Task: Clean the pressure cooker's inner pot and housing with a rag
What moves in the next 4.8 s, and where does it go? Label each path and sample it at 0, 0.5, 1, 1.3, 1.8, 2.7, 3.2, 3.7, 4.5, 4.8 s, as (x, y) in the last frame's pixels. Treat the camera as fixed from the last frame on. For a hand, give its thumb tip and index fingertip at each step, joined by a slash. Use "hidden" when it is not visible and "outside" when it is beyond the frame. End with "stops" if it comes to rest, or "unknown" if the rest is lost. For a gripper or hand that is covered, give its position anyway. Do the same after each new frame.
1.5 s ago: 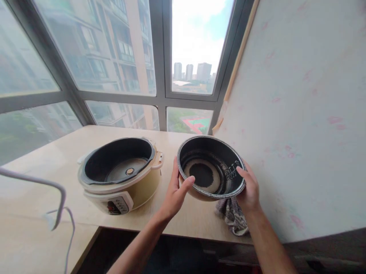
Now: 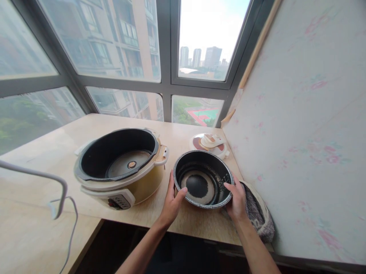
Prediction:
copper-colored inner pot with black lining: (203, 180) (202, 182) (200, 183) (199, 184) (199, 186) (199, 190) (200, 187) stops
gray and white patterned rag: (257, 214) (257, 214) (257, 214) (245, 202) (258, 207) (186, 160) (168, 170) (155, 183) (174, 165) (185, 179)
left hand: (185, 185)/(173, 168) (183, 186)/(173, 168) (178, 187)/(171, 170) (177, 186)/(172, 170) (177, 187)/(174, 171) (178, 188)/(176, 172) (178, 189)/(176, 172) (173, 187)/(178, 177) (175, 186)/(173, 174) (174, 187)/(171, 175)
right hand: (224, 182)/(226, 167) (225, 182)/(224, 171) (231, 203)/(239, 185) (234, 201)/(241, 182) (250, 198)/(249, 187) (205, 158)/(204, 149) (191, 173)/(189, 162) (188, 198)/(175, 184) (200, 163)/(191, 157) (218, 171)/(208, 169)

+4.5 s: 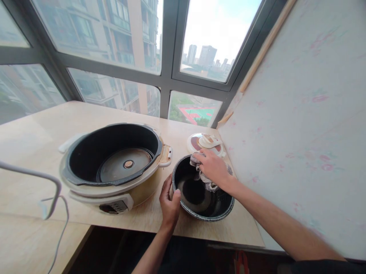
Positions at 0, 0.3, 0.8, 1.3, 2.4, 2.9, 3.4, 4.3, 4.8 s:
gray and white patterned rag: (206, 175) (229, 195) hidden (215, 226) (212, 186) (198, 196) (219, 195) (204, 201) (207, 208)
right hand: (202, 164)/(193, 158) (220, 173)/(209, 170) (215, 203)/(198, 192) (192, 192)/(177, 180) (202, 174)/(197, 173) (181, 185)/(179, 176) (202, 201)/(192, 195) (184, 188)/(176, 179) (185, 198)/(177, 185)

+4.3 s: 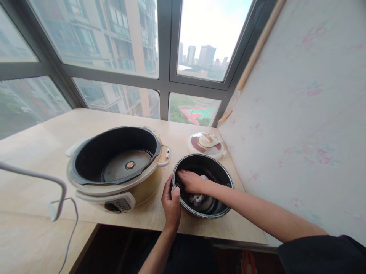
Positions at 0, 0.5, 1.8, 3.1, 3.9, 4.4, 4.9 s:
gray and white patterned rag: (198, 196) (198, 201) (212, 202) hidden (195, 198) (210, 194) (208, 203)
right hand: (184, 187)/(177, 179) (185, 197)/(178, 185) (200, 200)/(193, 197) unknown

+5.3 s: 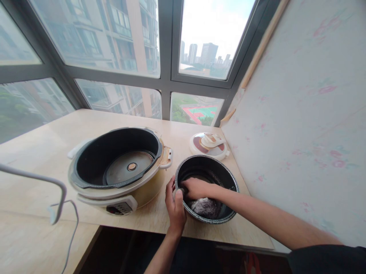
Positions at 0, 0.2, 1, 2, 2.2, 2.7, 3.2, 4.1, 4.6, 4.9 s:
gray and white patterned rag: (202, 205) (199, 197) (190, 192) (236, 208) (223, 222) (186, 197) (196, 172) (203, 196) (209, 207) (222, 196)
left hand: (177, 190)/(175, 177) (177, 190)/(175, 177) (173, 191)/(175, 180) (176, 191)/(175, 178) (174, 192)/(174, 179) (167, 192)/(174, 182) (180, 189)/(176, 182) stops
right hand: (186, 197)/(181, 192) (185, 184)/(182, 179) (181, 180)/(173, 170) (227, 190)/(215, 180) (210, 200)/(199, 189) (180, 182)/(170, 177) (193, 162)/(185, 156) (194, 191)/(188, 177) (200, 214)/(187, 207) (209, 201)/(205, 200)

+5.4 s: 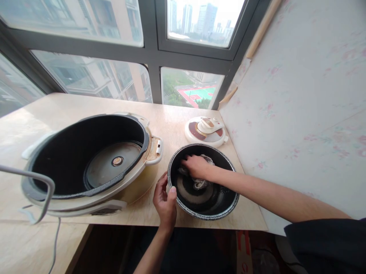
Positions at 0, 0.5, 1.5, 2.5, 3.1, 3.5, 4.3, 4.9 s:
gray and white patterned rag: (200, 175) (195, 189) (206, 157) (213, 203) (254, 173) (273, 198) outside (304, 270)
left hand: (173, 186)/(169, 177) (172, 185)/(169, 176) (174, 185)/(170, 176) (173, 183)/(169, 175) (174, 184)/(171, 174) (190, 202)/(189, 188) outside/(274, 221) outside/(292, 230)
right hand: (189, 167)/(184, 165) (185, 185)/(177, 180) (186, 169)/(186, 171) (203, 205)/(189, 194) (258, 159)/(261, 152) (271, 181)/(269, 166) unknown

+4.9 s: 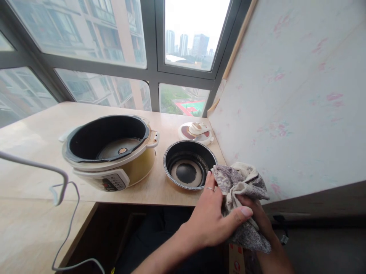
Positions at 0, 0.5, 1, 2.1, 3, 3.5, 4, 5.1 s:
gray and white patterned rag: (242, 199) (235, 205) (209, 200) hidden (221, 177) (223, 177) (224, 176) (229, 174)
left hand: (251, 214)/(237, 178) (199, 191)/(203, 182) (193, 175)/(201, 178) (178, 161)/(181, 168) (172, 160)/(172, 174) (170, 152)/(171, 166) (194, 168)/(196, 169) (172, 145)/(174, 146)
right hand: (233, 193)/(231, 190) (231, 190)/(233, 183) (201, 197)/(210, 182) unknown

